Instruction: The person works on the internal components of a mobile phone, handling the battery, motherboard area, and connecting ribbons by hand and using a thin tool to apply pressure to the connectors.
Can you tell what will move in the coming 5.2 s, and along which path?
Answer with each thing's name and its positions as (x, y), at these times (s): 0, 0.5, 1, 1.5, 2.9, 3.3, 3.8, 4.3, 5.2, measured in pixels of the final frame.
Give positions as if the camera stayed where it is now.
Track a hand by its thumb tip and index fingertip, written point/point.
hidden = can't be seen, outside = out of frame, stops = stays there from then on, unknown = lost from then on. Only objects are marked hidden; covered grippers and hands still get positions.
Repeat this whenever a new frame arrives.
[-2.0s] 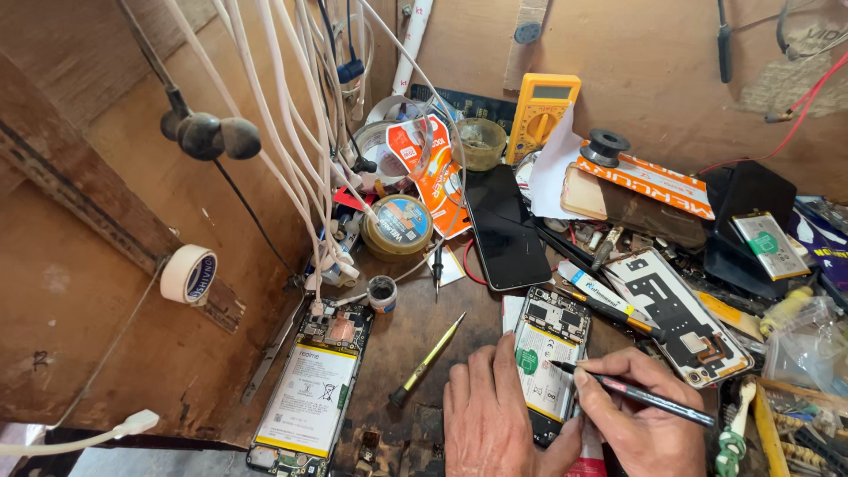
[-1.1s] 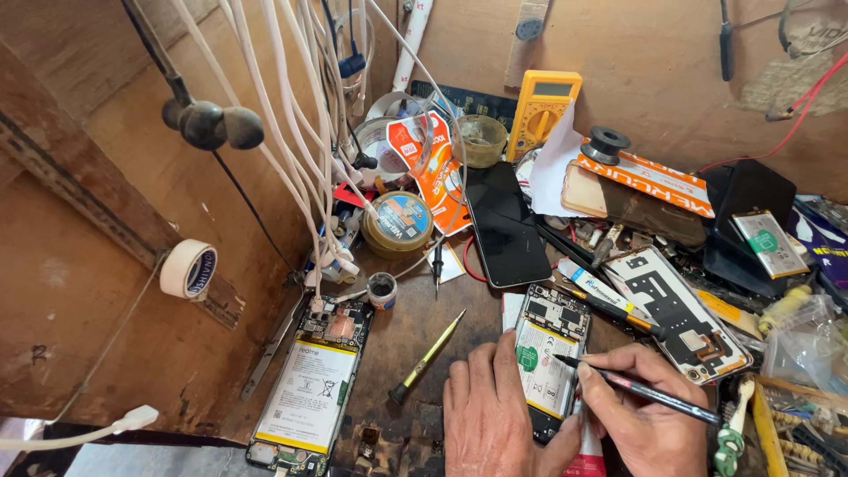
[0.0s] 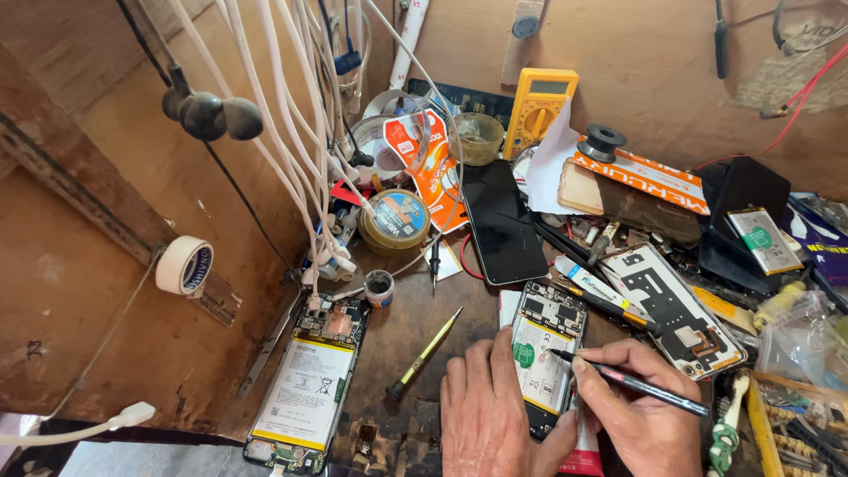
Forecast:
black marker pen: (629, 382) (629, 381) (632, 382) (630, 379) (631, 381) (663, 391) (655, 376) (652, 388) (629, 392)
black marker cap: hidden hidden hidden hidden hidden hidden (465, 345) (492, 324) (503, 345)
left hand: (567, 425)/(500, 330) (567, 425)/(501, 330) (570, 425)/(501, 331) (567, 425)/(500, 332) (567, 427)/(501, 330) (567, 426)/(500, 330) (522, 340)/(482, 305) (490, 307)/(492, 283) (506, 333)/(507, 310)
right hand: (582, 370)/(584, 360) (580, 368)/(583, 359) (584, 366)/(588, 356) (582, 366)/(585, 354) (581, 366)/(585, 357) (607, 365)/(610, 360) (607, 357)/(612, 347) (606, 372)/(604, 361) (583, 380)/(587, 371)

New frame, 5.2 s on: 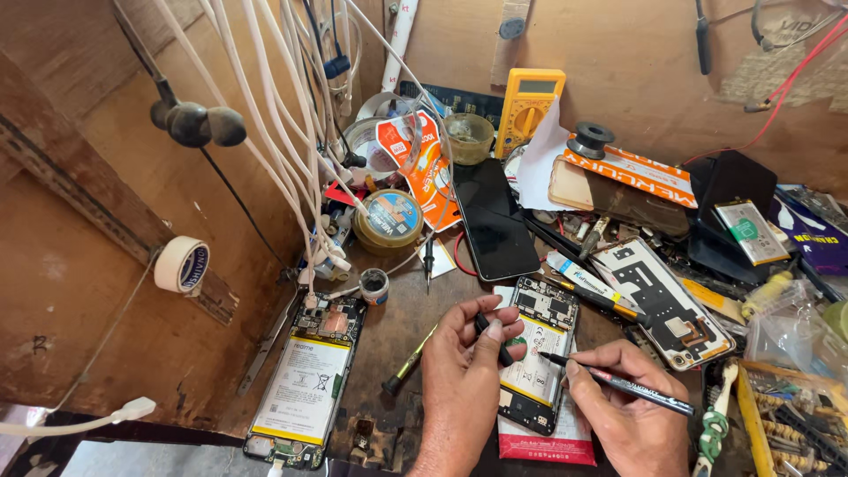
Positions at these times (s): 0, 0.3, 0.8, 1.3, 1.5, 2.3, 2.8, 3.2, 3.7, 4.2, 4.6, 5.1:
black marker pen: (617, 382) (618, 383) (615, 381) (616, 380) (618, 381) (633, 403) (587, 375) (597, 369) (592, 359) (627, 326) outside hidden
black marker cap: (493, 339) (492, 340) (491, 341) (492, 341) (493, 341) (511, 333) (516, 334) (541, 338) (545, 324) (581, 303) hidden hidden
left hand: (495, 327)/(496, 304) (495, 326)/(496, 305) (495, 325)/(496, 307) (495, 325)/(496, 307) (493, 327)/(495, 306) (490, 310)/(496, 301) (500, 317)/(504, 310) (531, 324)/(536, 317) (529, 301)/(543, 296) (559, 291)/(537, 250) (631, 352)/(560, 247) (602, 361)/(527, 260)
right hand: (573, 372)/(577, 363) (572, 372)/(578, 365) (574, 370)/(578, 362) (573, 370)/(577, 361) (575, 368)/(577, 362) (589, 383)/(589, 373) (578, 387)/(587, 346) (597, 382)/(591, 372) (582, 367)/(582, 355) (636, 339)/(624, 337) outside (808, 246)/(838, 253)

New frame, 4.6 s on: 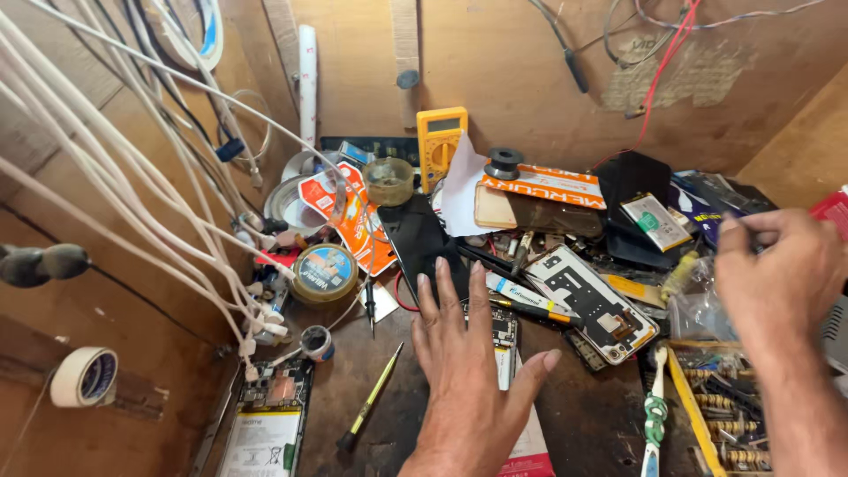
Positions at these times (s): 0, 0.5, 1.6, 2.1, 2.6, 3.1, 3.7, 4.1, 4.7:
black marker pen: (755, 238) hidden (717, 236) stops
opened phone with green-stickered battery: (496, 364) (496, 364) (477, 377) (477, 381) (479, 383) (475, 379) stops
red and white flat packet: (523, 417) (523, 417) (480, 389) (479, 392) (480, 392) (476, 388) stops
left hand: (549, 356)/(469, 270) (528, 368)/(445, 287) (496, 433)/(431, 355) (494, 433)/(435, 350) (500, 423)/(440, 339) (505, 419)/(435, 328) (497, 421)/(437, 322) (491, 424)/(430, 339) (489, 426)/(426, 346)
right hand: (727, 226)/(745, 237) (705, 217)/(729, 219) (499, 381)/(509, 354) (495, 389)/(509, 355) (513, 391)/(523, 364) (509, 399)/(516, 374) (505, 404)/(511, 378) (513, 396)/(520, 378) (500, 391)/(506, 371)

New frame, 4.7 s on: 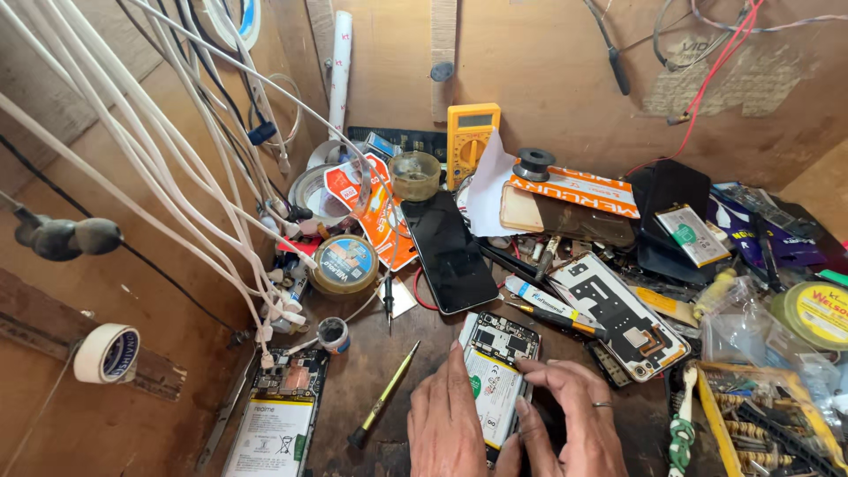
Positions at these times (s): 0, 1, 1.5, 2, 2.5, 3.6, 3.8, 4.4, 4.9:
right hand: (525, 400)/(532, 381) (529, 355)/(545, 362) (516, 350)/(545, 358) (514, 347)/(546, 356) (514, 349)/(549, 361) (495, 344)/(538, 335) (493, 341)/(538, 335) (484, 341)/(533, 328) (496, 329)/(541, 326)

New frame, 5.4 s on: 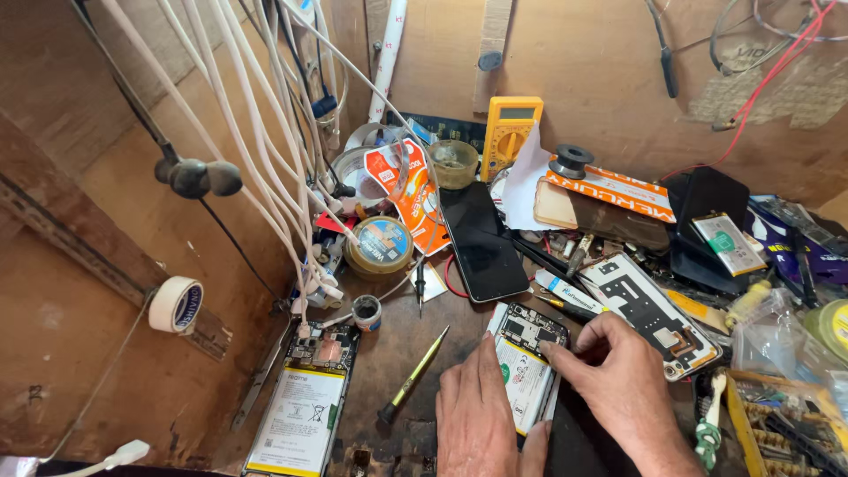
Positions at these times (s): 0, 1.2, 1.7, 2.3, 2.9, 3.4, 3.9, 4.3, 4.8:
left hand: (537, 432)/(481, 335) (541, 429)/(484, 334) (542, 433)/(483, 335) (537, 443)/(477, 340) (535, 447)/(476, 353) (539, 448)/(528, 376) (533, 455)/(534, 407) (524, 449)/(526, 404) (525, 448)/(491, 357)
right hand: (543, 344)/(581, 357) (557, 351)/(594, 359) (554, 347)/(589, 359) (579, 372)/(586, 355) (561, 394)/(563, 383) (556, 404)/(555, 387) (570, 391)/(575, 380) (575, 390)/(570, 380) (559, 412)/(558, 409)

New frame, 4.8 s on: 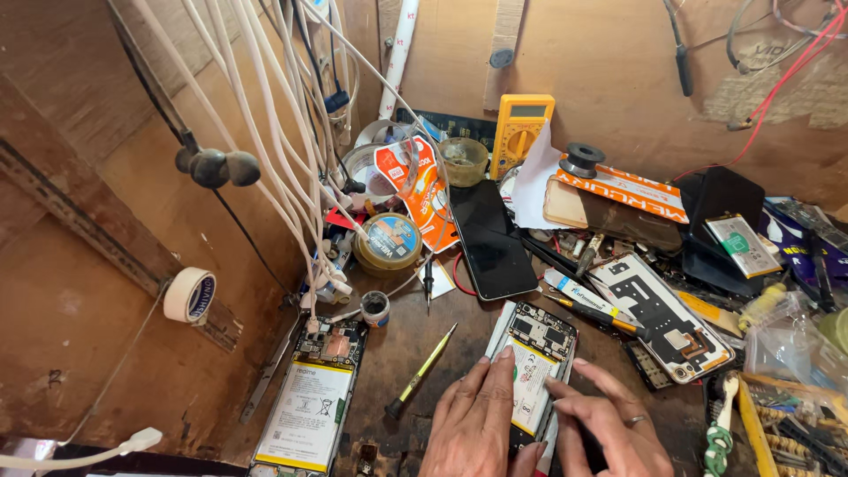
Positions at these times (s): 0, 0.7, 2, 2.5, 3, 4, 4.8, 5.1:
left hand: (531, 447)/(498, 355) (545, 447)/(483, 350) (553, 407)/(496, 335) (522, 298)/(470, 251) (525, 294)/(474, 250) (523, 299)/(474, 258) stops
right hand: (567, 411)/(566, 409) (566, 428)/(566, 426) (576, 358)/(582, 338) (577, 356)/(588, 340) (576, 360)/(588, 344) stops

